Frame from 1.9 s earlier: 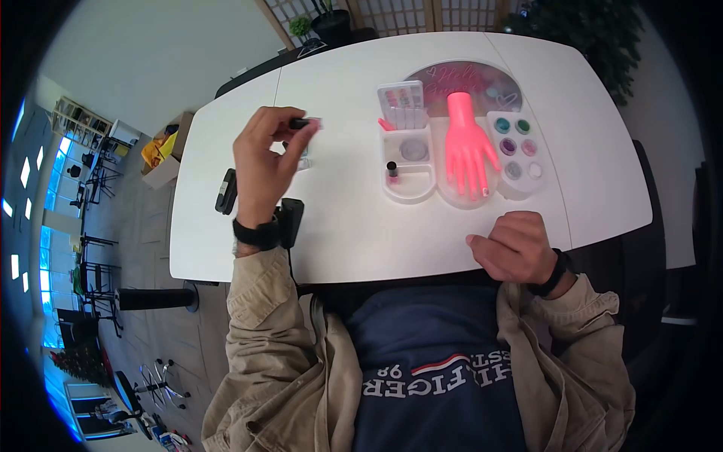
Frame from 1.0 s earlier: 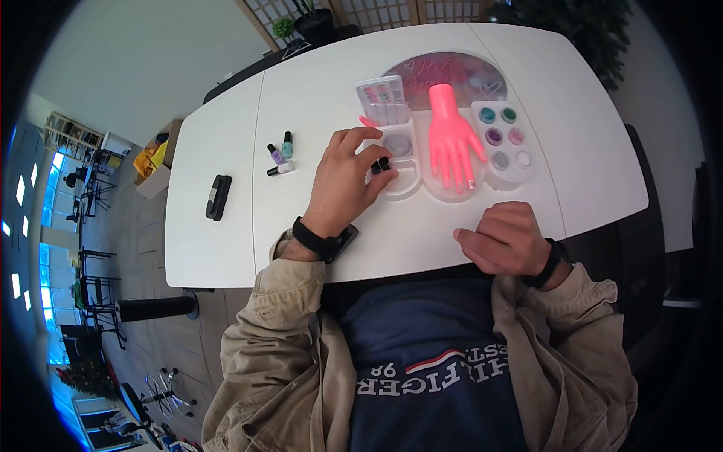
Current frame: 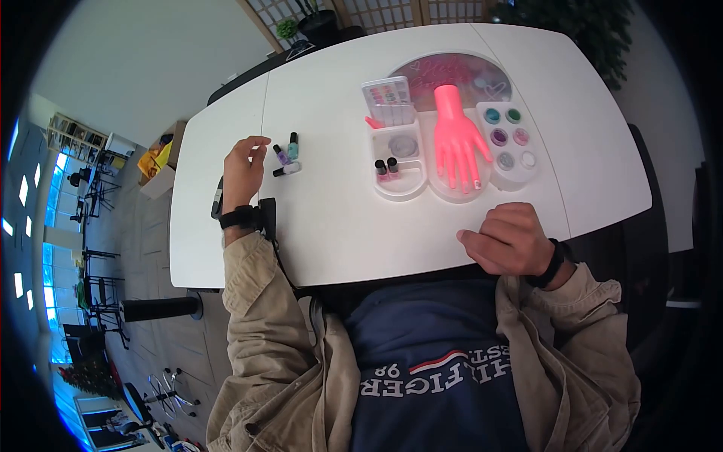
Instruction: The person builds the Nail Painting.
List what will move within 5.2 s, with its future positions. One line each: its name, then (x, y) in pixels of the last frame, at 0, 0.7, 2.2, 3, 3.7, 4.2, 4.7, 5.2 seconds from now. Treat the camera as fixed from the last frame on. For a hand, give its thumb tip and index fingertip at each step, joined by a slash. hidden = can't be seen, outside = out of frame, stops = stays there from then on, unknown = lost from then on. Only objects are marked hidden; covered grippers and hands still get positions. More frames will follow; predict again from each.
purple nail polish bottle: (281, 155) (277, 159) (404, 168) stops
teal nail polish bottle: (294, 146) (294, 146) (294, 146) (301, 142) (372, 146) (415, 168) stops
left hand: (260, 151)/(267, 143) (263, 164)/(274, 152) (393, 162)/(396, 141) (308, 151)/(302, 142) (381, 158)/(368, 119) (416, 176)/(420, 155) (416, 176)/(419, 149) (404, 168)/(401, 135)

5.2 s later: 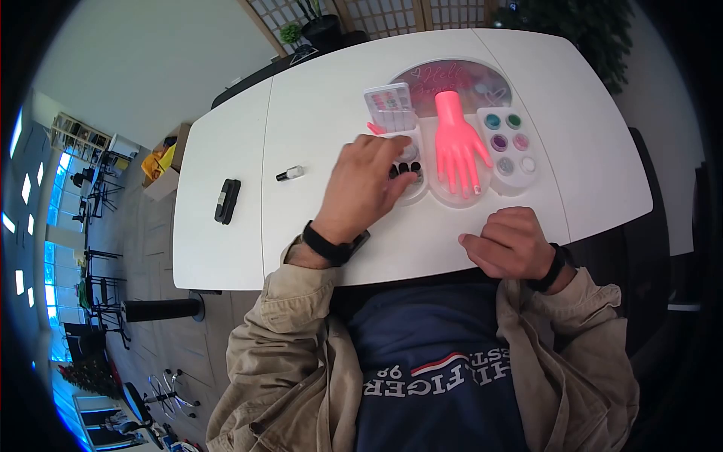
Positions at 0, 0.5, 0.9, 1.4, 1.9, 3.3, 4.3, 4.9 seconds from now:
clear nail polish bottle: (290, 173) (290, 173) (291, 172) (348, 160) hidden (396, 183) stops
left hand: (405, 172)/(402, 140) (274, 164)/(268, 153) (284, 183)/(280, 170) (339, 163)/(331, 151) (403, 194)/(403, 184) (406, 302)/(405, 294) (403, 284)/(401, 279) (404, 285)/(400, 278)
right hand: (474, 240)/(465, 239) (475, 241)/(464, 239) (473, 241)/(463, 240) (472, 242)/(463, 241) (472, 241)/(464, 240) (460, 268)/(453, 268) (449, 275)/(447, 275) (448, 275)/(448, 275)

